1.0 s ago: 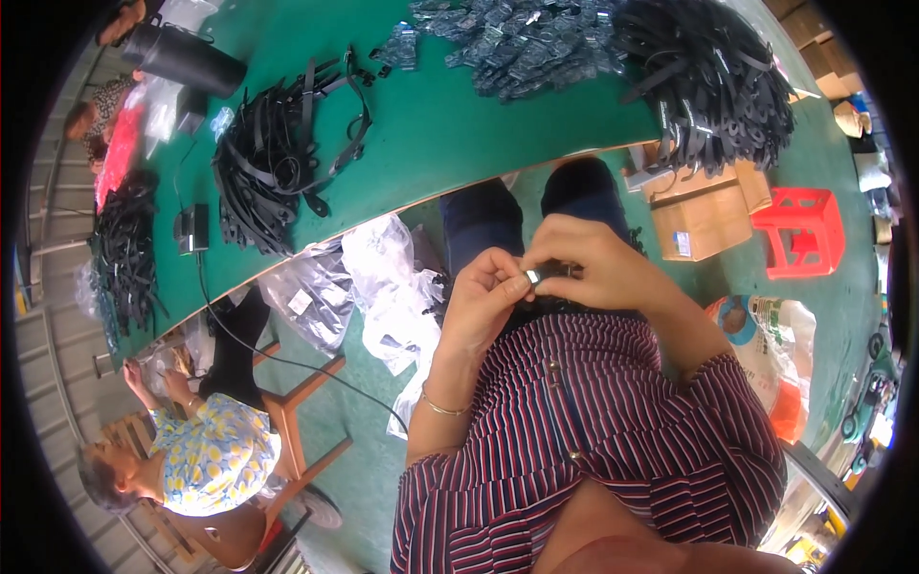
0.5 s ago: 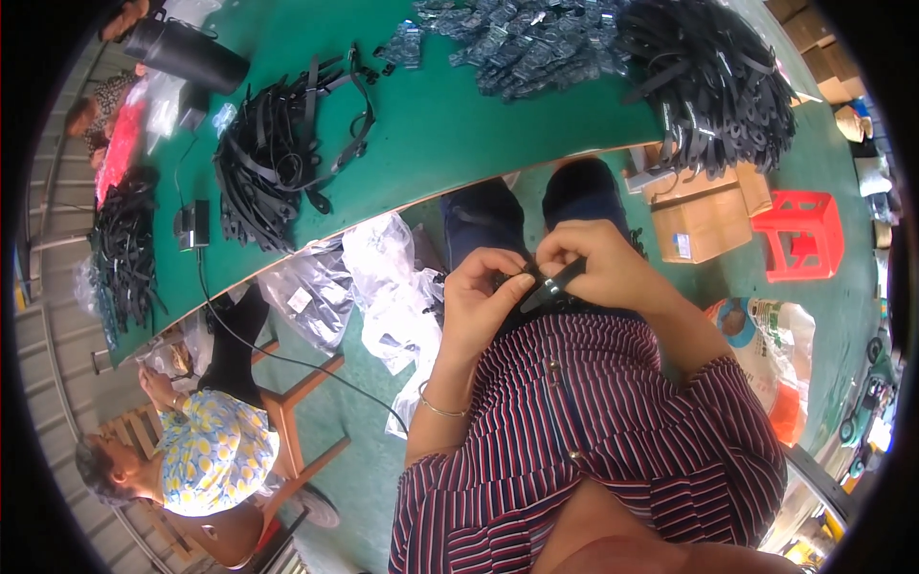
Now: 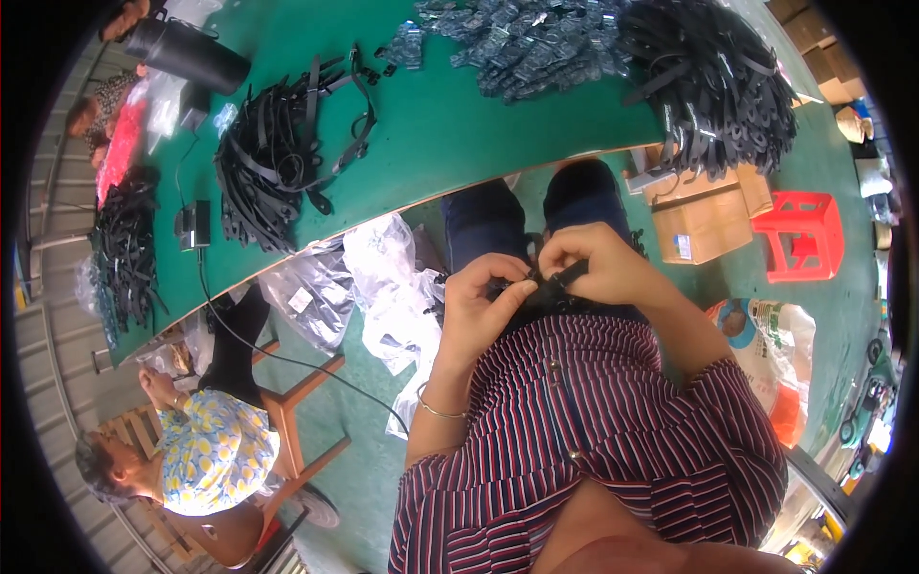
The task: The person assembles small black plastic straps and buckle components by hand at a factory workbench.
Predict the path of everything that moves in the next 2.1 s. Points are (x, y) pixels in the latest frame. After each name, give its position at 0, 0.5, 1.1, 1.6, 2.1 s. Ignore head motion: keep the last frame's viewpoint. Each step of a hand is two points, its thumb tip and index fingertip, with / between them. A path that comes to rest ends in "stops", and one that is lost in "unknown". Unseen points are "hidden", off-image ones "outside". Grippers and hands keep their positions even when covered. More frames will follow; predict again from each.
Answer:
black strap with buckle: (551, 284) (547, 281) (540, 275) (536, 300) (539, 326)
left hand: (530, 286)/(521, 277) (540, 284)/(534, 268) (528, 285)/(522, 264) (538, 312)/(522, 289) (531, 343)/(517, 317)
right hand: (558, 280)/(554, 271) (552, 285)/(554, 268) (538, 278)/(546, 279) (551, 284)/(567, 298) (571, 302)/(583, 325)

